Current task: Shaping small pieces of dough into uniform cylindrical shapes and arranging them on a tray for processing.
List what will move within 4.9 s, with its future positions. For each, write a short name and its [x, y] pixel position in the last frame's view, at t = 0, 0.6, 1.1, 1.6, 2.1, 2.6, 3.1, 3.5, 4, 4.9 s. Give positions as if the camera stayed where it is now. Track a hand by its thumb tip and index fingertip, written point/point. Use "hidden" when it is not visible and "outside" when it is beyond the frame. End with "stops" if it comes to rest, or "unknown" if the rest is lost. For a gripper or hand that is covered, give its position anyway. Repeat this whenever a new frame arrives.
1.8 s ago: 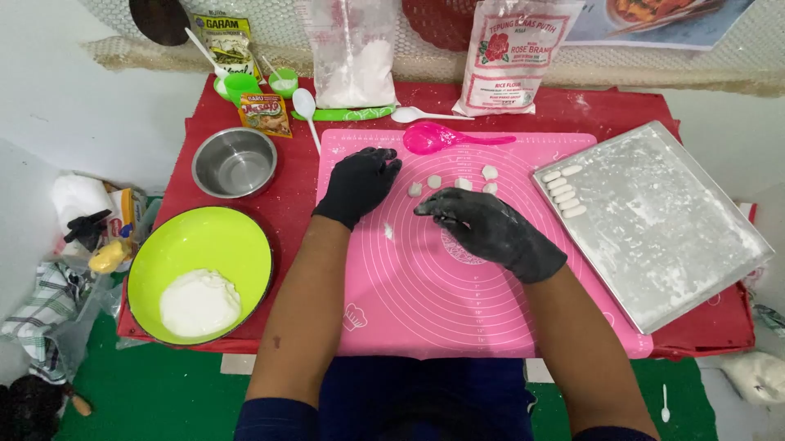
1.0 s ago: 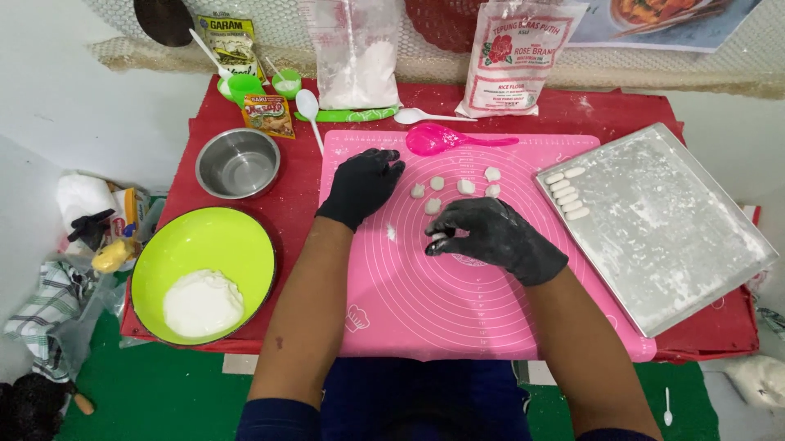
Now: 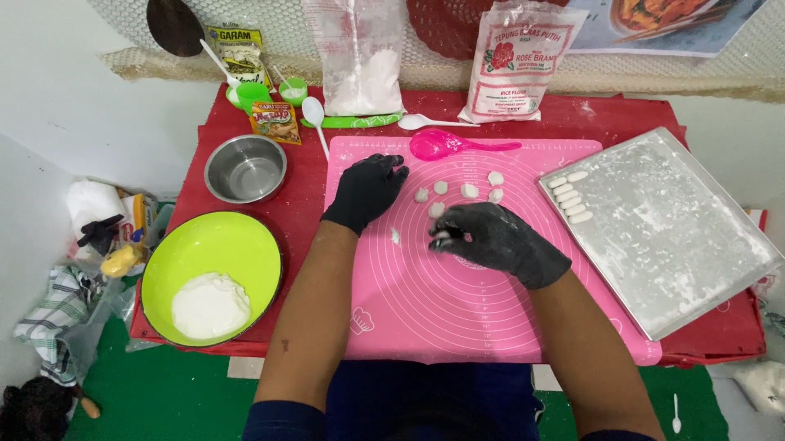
small white dough piece: [440, 235] [441, 236] [441, 236] [445, 241] [445, 241] [445, 240] [440, 245] [442, 247] [443, 239] [406, 247]
right hand: [432, 250]/[434, 239] [438, 246]/[448, 247] [432, 248]/[432, 232] [430, 255]/[430, 235] [443, 235]/[430, 229] [429, 255]/[432, 238] [432, 258]/[437, 244] [434, 265]/[438, 247] [429, 252]/[432, 229] [403, 249]/[401, 240]

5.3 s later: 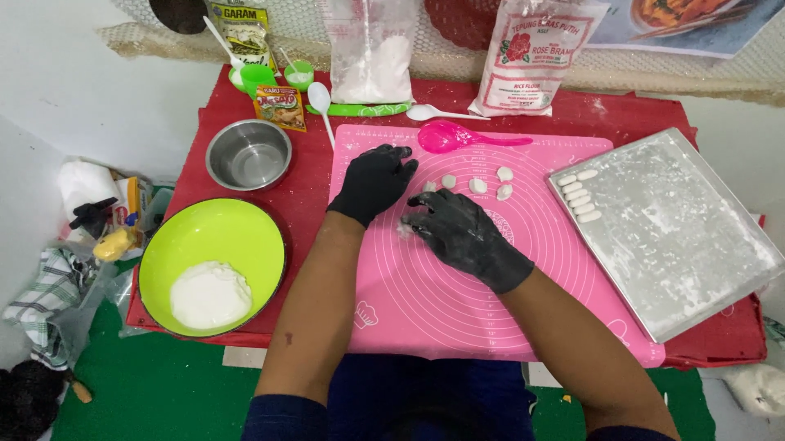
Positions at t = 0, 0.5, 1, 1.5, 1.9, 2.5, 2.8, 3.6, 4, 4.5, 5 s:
small white dough piece: [405, 228] [410, 229] hidden hidden hidden hidden hidden [428, 247] [421, 239] [441, 229] [510, 217]
right hand: [414, 227]/[407, 220] [417, 228]/[407, 222] [406, 239]/[398, 233] [403, 257]/[399, 245] [412, 233]/[407, 227] [409, 237]/[408, 231] [396, 254]/[385, 246] [419, 260]/[429, 241] [419, 246]/[425, 238] [435, 234]/[432, 230] [493, 234]/[498, 208]

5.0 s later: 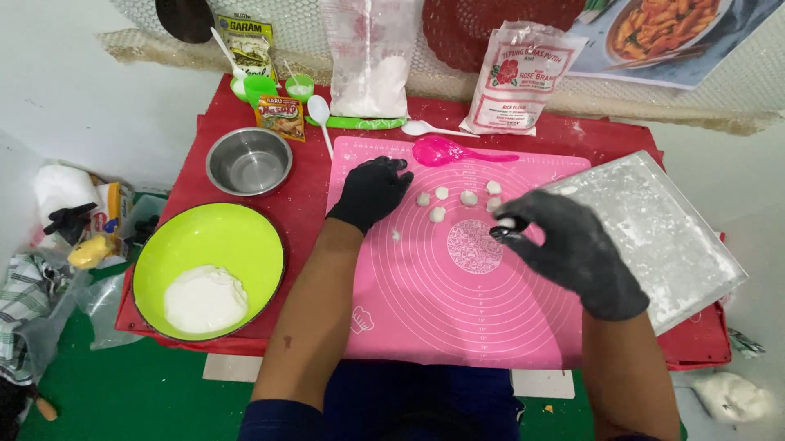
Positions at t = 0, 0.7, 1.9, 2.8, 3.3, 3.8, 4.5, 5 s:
small white dough piece: [505, 223] [467, 254] hidden hidden hidden [477, 265] [462, 255] [460, 246]
right hand: [490, 238]/[495, 214] [465, 310]/[467, 244] [444, 281]/[447, 219] [462, 320]/[465, 253] [443, 281]/[449, 216] [464, 329]/[467, 267] [461, 311]/[465, 247] [446, 287]/[456, 220]

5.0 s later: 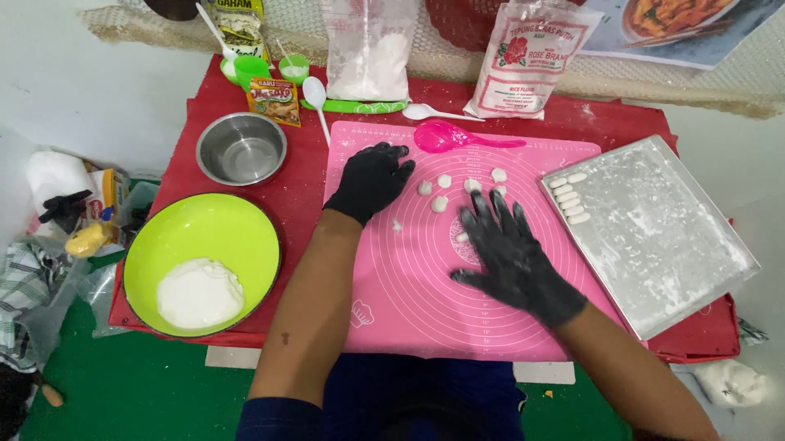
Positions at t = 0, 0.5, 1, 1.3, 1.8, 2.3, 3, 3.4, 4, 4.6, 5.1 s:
small white dough piece: [462, 238] [456, 224] [474, 227] [594, 149] [619, 181] hidden hidden hidden hidden hidden [587, 186]
right hand: [447, 280]/[459, 210] [463, 233]/[446, 210] [466, 236]/[461, 220] [588, 148]/[604, 141] [604, 179]/[607, 173] [600, 181]/[595, 172] [597, 180]/[598, 177] [598, 181]/[597, 176] [593, 188]/[594, 181] [610, 174]/[608, 169] [479, 198]/[473, 188]

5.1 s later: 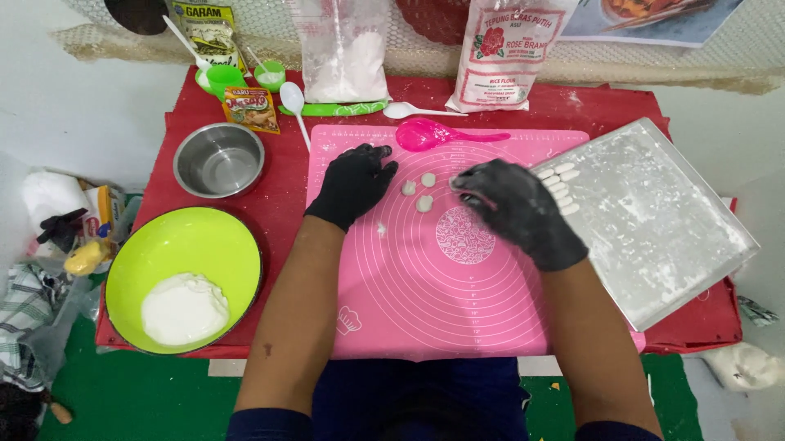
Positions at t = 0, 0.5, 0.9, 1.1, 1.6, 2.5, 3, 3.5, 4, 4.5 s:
small white dough lump: hidden hidden hidden hidden [462, 178] [431, 186] [431, 192] [428, 188] [430, 192] [424, 160]
left hand: [395, 165]/[389, 149] [395, 164]/[390, 148] [396, 163]/[391, 147] [395, 162]/[391, 146] [401, 154]/[397, 138] [433, 197]/[432, 184] [436, 204]/[438, 188] [434, 199]/[432, 189] [434, 200]/[435, 196] [424, 166]/[431, 155]
right hand: [460, 196]/[454, 186] [459, 191]/[444, 173] [458, 189]/[442, 175] [460, 195]/[444, 187] [455, 185]/[452, 167] [439, 203]/[434, 187] [439, 203]/[435, 188] [442, 200]/[435, 185] [442, 208]/[441, 194] [454, 182]/[452, 165]

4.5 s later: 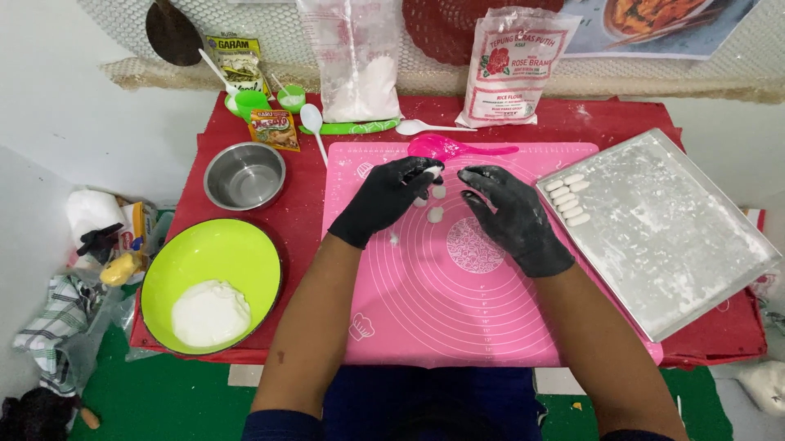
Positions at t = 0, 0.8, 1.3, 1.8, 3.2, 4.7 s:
small white dough lump: [433, 172] [446, 204] [446, 208] [450, 202] [447, 209] [444, 245]
left hand: [433, 176]/[439, 167] [445, 216]/[447, 198] [445, 211]/[447, 199] [444, 208]/[450, 200] [443, 214]/[447, 205] [407, 183]/[399, 186]
right hand: [462, 192]/[460, 176] [442, 219]/[444, 192] [449, 209]/[444, 194] [450, 208]/[446, 192] [444, 216]/[444, 196] [437, 258]/[439, 246]

